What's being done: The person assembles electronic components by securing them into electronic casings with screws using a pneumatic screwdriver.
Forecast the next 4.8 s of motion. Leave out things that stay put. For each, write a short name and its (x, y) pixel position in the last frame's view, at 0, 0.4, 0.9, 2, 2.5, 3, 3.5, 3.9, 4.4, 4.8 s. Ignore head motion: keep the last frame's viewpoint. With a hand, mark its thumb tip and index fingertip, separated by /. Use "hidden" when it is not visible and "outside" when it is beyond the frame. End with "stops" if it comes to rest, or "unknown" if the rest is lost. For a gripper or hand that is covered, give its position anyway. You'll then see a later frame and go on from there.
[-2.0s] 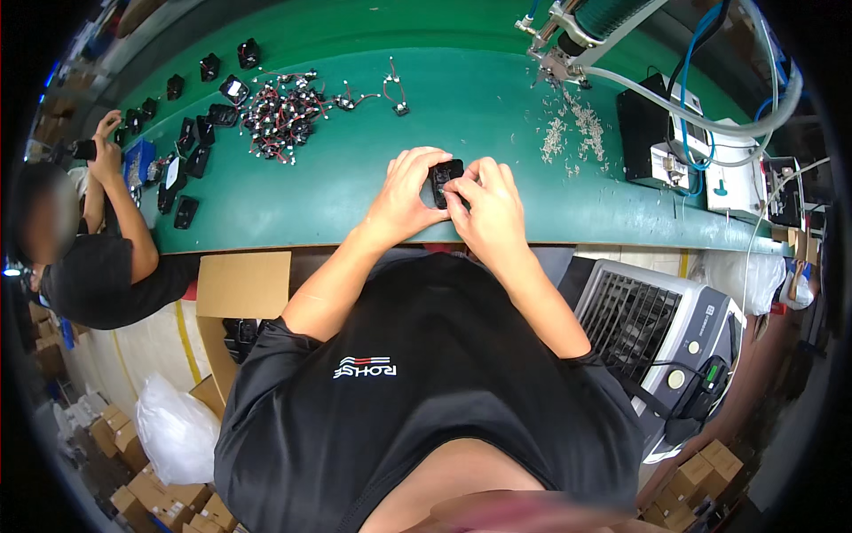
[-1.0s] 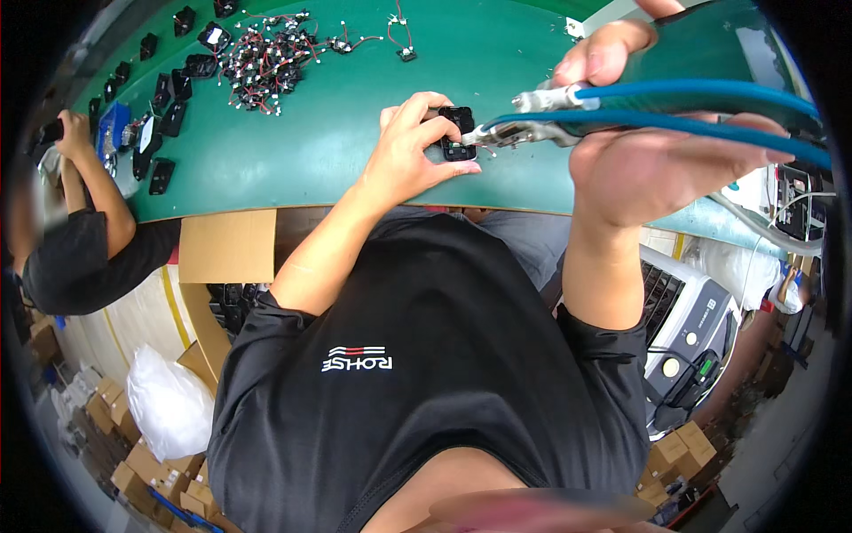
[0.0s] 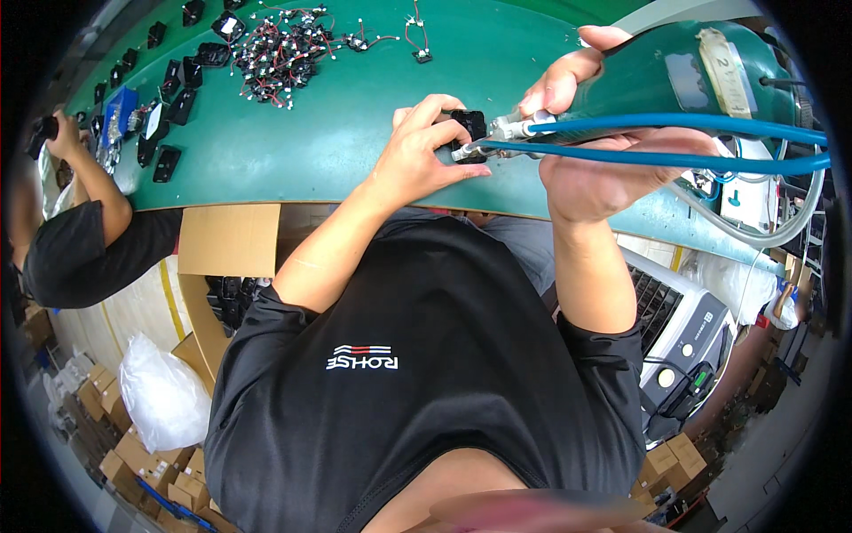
green pneumatic screwdriver: (646, 93) (664, 82) (621, 69) (620, 67) (786, 155) (725, 159) (745, 117) stops
black plastic casing: (467, 136) (469, 136) (470, 143) (470, 144) (445, 113) outside outside stops
black plastic casing: (213, 55) (213, 55) (213, 55) (213, 55) (213, 55) (213, 55) (213, 55) (215, 53) (157, 104) (366, 128)
small wired circuit board: hidden hidden (474, 155) (473, 156) (455, 125) hidden hidden hidden hidden hidden
small wired circuit board: (422, 56) (422, 56) (422, 56) (422, 56) (422, 56) (422, 56) (430, 54) (452, 107) (464, 143) (467, 132)
left hand: (482, 177)/(466, 146) (482, 176)/(467, 136) (482, 178)/(472, 117) (483, 177)/(473, 116) (462, 141)/(452, 67) outside (218, 82)/(197, 51) (242, 55)/(204, 38) (191, 87)/(166, 78) (357, 150)/(368, 95)
right hand: (725, 216)/(596, 28) (742, 166)/(623, 2) (701, 160)/(557, 11) (699, 148)/(550, 13) unknown

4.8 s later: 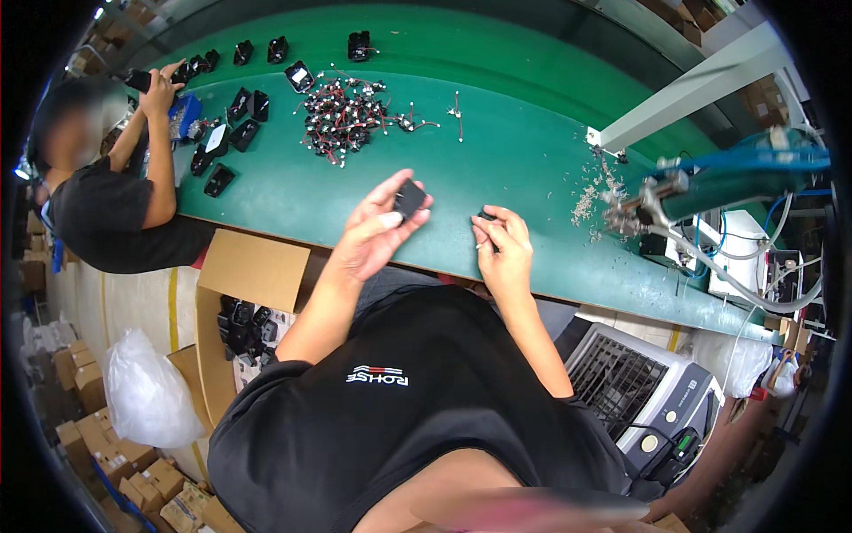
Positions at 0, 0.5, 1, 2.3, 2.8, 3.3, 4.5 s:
green pneumatic screwdriver: (712, 189) (712, 189) (712, 189) (611, 71) (603, 175) (595, 175) (578, 165)
black plastic casing: (407, 200) (462, 186) (477, 222) stops
small wired circuit board: (483, 216) (492, 228) (475, 228) (472, 229) hidden hidden (477, 232)
left hand: (395, 216)/(407, 172) (456, 195)/(463, 158) (473, 246)/(487, 193) (482, 248)/(473, 219) (487, 249)/(473, 222) (488, 250)/(473, 223) (486, 252)/(482, 196)
right hand: (481, 232)/(476, 219) (492, 234)/(496, 227) (481, 241)/(483, 234) (690, 29)/(650, 17) (682, 234)/(576, 119) (666, 231)/(571, 126) (670, 220)/(570, 108)

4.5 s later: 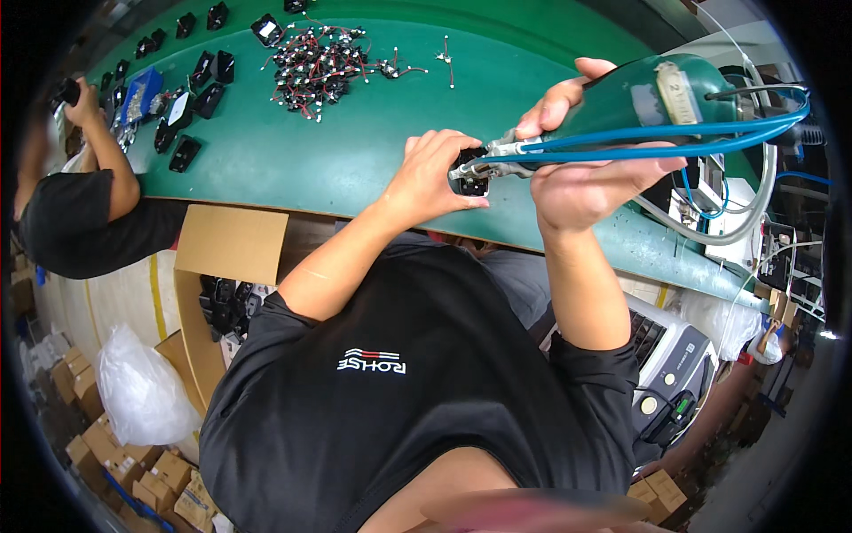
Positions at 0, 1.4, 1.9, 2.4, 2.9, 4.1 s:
green pneumatic screwdriver: (612, 117) (707, 172) (716, 82) stops
black plastic casing: (470, 172) outside outside stops
black plastic casing: (184, 153) (184, 153) (184, 153) (194, 152) (353, 185) (467, 192)
small wired circuit board: (389, 69) (389, 69) (397, 70) (450, 121) (495, 163) (470, 205)
left hand: (482, 207)/(477, 146) (382, 9)/outside (190, 127)/(187, 140) (201, 152)/(184, 133) (342, 189)/(351, 153) (470, 220)/(474, 162)
right hand: (700, 189)/(588, 55) (741, 198)/(718, 133) (394, 86)/(400, 67) (437, 127)/(444, 108) (491, 184)/(508, 156) (478, 212)/(479, 197)

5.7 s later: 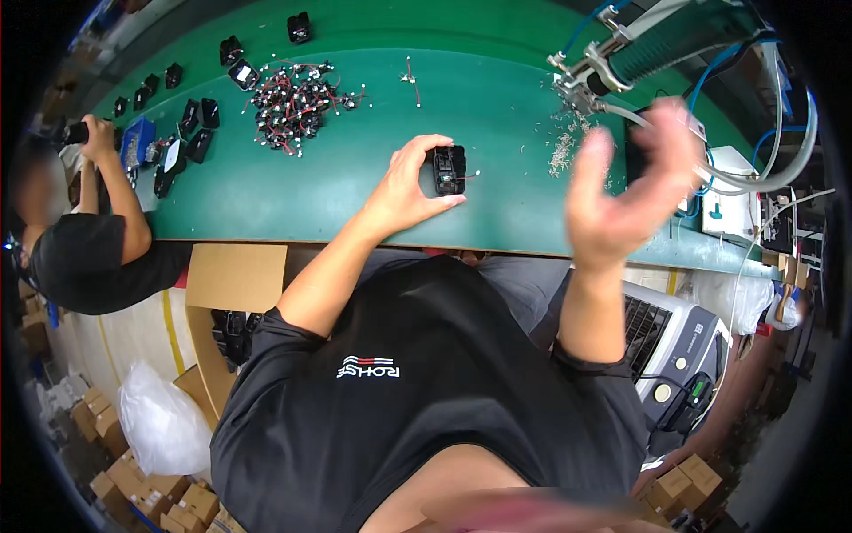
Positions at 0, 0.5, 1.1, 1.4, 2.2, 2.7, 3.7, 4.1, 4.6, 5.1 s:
green pneumatic screwdriver: (659, 47) (627, 109) (571, 114) (569, 117) (556, 88) (543, 100) (673, 143) (672, 84) stops
black plastic casing: (449, 169) (457, 171) (456, 175) (454, 172) (453, 177) (453, 179) (360, 11) (328, 25) stops
black plastic casing: (198, 144) (198, 144) (198, 144) (198, 144) (198, 144) (198, 144) (198, 144) (198, 144) (204, 136) (286, 176)
small wired circuit board: hidden hidden hidden hidden hidden hidden hidden (333, 101) (379, 109) (459, 178)
left hand: (459, 200)/(451, 146) (466, 203)/(452, 176) (467, 205)/(457, 172) (467, 204)/(456, 171) (467, 206)/(459, 147) (465, 208)/(454, 149) (363, 25)/outside (216, 139)/(198, 111) (219, 143)/(196, 125) (300, 193)/(281, 154)
right hand: (579, 139)/(627, 112) (701, 88)/(638, 26) (619, 171)/(542, 68) (624, 169)/(539, 72) (608, 143)/(519, 54) (584, 148)/(506, 69) (721, 168)/(675, 90) (422, 107)/(434, 80) (373, 119)/(382, 103) (455, 191)/(456, 169)

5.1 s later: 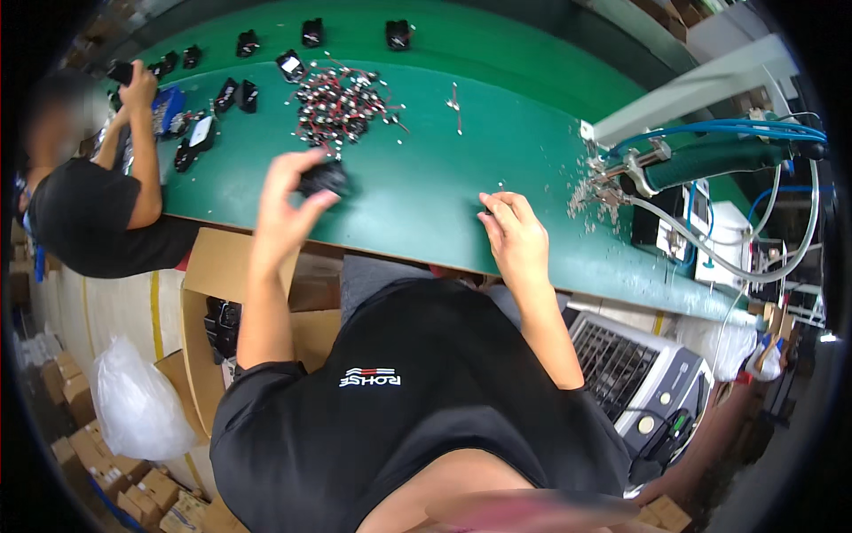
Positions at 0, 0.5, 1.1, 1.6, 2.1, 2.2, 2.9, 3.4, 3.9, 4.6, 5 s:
green pneumatic screwdriver: (699, 163) (699, 163) (699, 163) (699, 163) (699, 163) (699, 163) (677, 112) (630, 176) (668, 167) (608, 164) (608, 163)
black plastic casing: (324, 177) (446, 210) (458, 200) (464, 209) (463, 218) (465, 214) (469, 207) stops
small wired circuit board: (486, 207) (493, 217) (487, 211) (467, 220) (467, 218) (467, 218) (466, 216) (468, 220) (468, 220) hidden hidden
left hand: (331, 196)/(319, 155) (436, 246)/(433, 166) (462, 224)/(459, 171) (461, 235)/(478, 177) (461, 235)/(486, 179) (460, 234)/(485, 179) (468, 236)/(467, 205) (476, 240)/(467, 213) stops
right hand: (478, 219)/(482, 198) (516, 234)/(520, 220) (496, 220)/(495, 213) (475, 225)/(477, 221) (475, 231)/(475, 225) (477, 229)/(475, 221) (725, 71)/(714, 70) (703, 261)/(606, 116) (751, 252)/(674, 111) (688, 222)/(585, 107) (686, 224)/(583, 109)

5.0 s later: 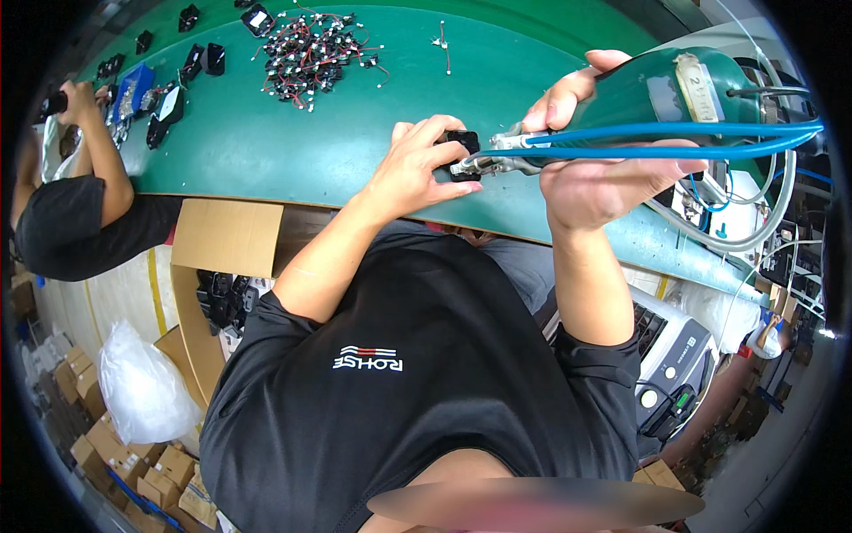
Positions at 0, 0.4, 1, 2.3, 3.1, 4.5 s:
green pneumatic screwdriver: (626, 109) (616, 115) (615, 90) (707, 184) (767, 115) (767, 115)
black plastic casing: (462, 156) (463, 154) (462, 157) (404, 28) outside outside
black plastic casing: (216, 59) (216, 59) (216, 59) (216, 59) (216, 59) (410, 167)
small wired circuit board: hidden hidden hidden hidden (363, 55) (440, 177)
left hand: (472, 192)/(466, 160) (473, 190)/(464, 162) (470, 193)/(468, 120) (389, 0)/(426, 6) (174, 93)/(177, 96) (422, 198)/(411, 127)
right hand: (718, 194)/(594, 44) (697, 181)/(573, 51) (710, 186)/(573, 32) (767, 243)/(706, 120) (420, 85)/(426, 64) (451, 185)/(454, 178)

